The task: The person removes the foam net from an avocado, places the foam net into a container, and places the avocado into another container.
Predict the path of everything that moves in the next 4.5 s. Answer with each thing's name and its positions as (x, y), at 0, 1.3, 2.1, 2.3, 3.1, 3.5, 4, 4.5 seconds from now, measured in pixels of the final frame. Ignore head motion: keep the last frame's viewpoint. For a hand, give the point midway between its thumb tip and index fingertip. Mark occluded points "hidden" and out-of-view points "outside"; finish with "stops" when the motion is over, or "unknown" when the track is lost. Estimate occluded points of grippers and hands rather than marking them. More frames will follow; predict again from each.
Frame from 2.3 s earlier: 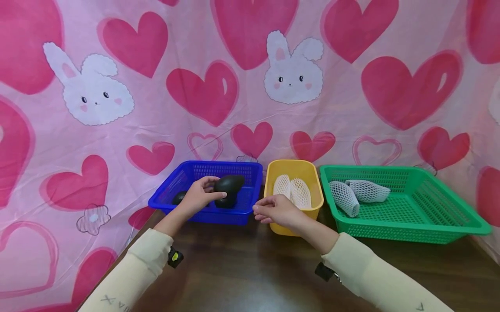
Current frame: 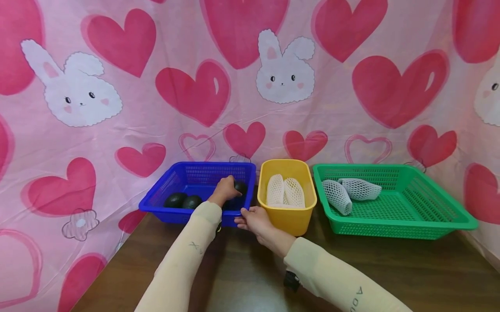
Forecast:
left hand: (237, 190) (237, 194) (238, 192) (238, 188) (241, 181) (251, 186) (282, 203) (317, 226)
right hand: (241, 212) (241, 212) (241, 212) (240, 215) (264, 222) (287, 215) (319, 200) (341, 183)

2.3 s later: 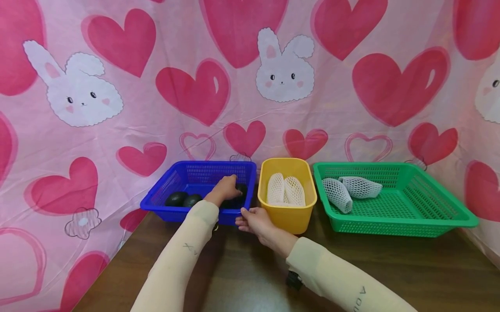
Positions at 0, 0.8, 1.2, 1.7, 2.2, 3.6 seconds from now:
left hand: (238, 187) (242, 180) (251, 185) (282, 201) (316, 224) (337, 217)
right hand: (240, 213) (264, 220) (287, 213) (319, 198) (341, 181) (339, 182)

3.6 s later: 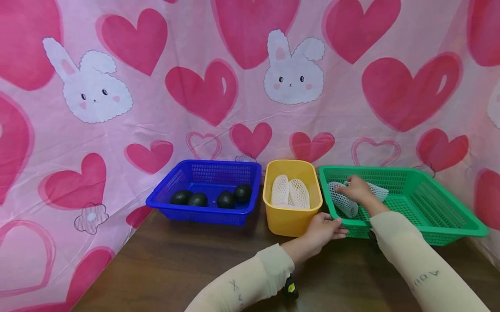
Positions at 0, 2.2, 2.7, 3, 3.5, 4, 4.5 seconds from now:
dark avocado: (341, 197) hidden hidden hidden (342, 194) (350, 185) (355, 181)
white foam net: (343, 200) hidden hidden hidden (344, 199) (353, 192) (359, 187)

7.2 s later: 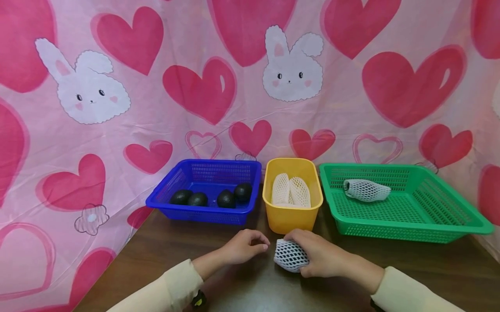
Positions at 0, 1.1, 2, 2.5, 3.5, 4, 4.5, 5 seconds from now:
dark avocado: (293, 256) (295, 252) (296, 251) (297, 250) (294, 251) (288, 251) (281, 248) (279, 248)
left hand: (269, 249) (274, 254) (281, 247) (285, 250) (291, 256) (287, 256) (281, 253) (279, 251)
right hand: (293, 259) (299, 253) (301, 255) (301, 254) (302, 257) (302, 258) (305, 258) (309, 259)

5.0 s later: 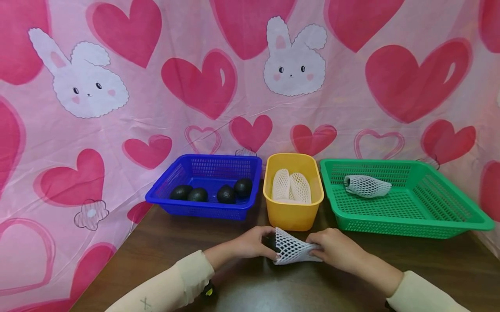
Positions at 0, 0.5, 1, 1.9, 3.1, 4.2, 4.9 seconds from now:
dark avocado: (280, 244) (273, 244) (270, 240) (265, 239) stops
white foam net: (296, 248) (303, 245) (312, 235) (302, 182) (281, 182) (275, 181) (275, 183)
left hand: (279, 247) (274, 246) (267, 241) (263, 240) stops
right hand: (309, 256) (317, 249) (328, 237) (318, 189) (285, 192) (273, 190) (278, 184)

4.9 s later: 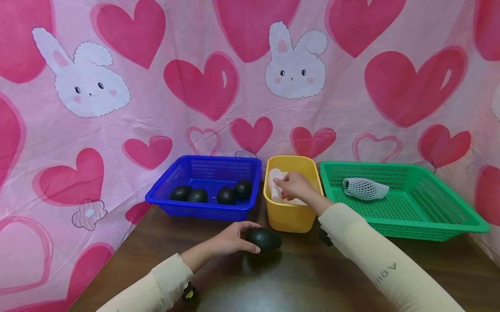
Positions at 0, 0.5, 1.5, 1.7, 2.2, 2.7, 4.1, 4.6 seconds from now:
dark avocado: (263, 240) (263, 238) (236, 194) (232, 187) (212, 180) (209, 185) (213, 179) (214, 180)
left hand: (260, 241) (260, 240) (233, 195) (225, 186) (208, 182) (205, 187) (210, 180) (211, 180)
right hand: (278, 185) (284, 183) (274, 188) (267, 192) (250, 214) (248, 216) (247, 209) (247, 209)

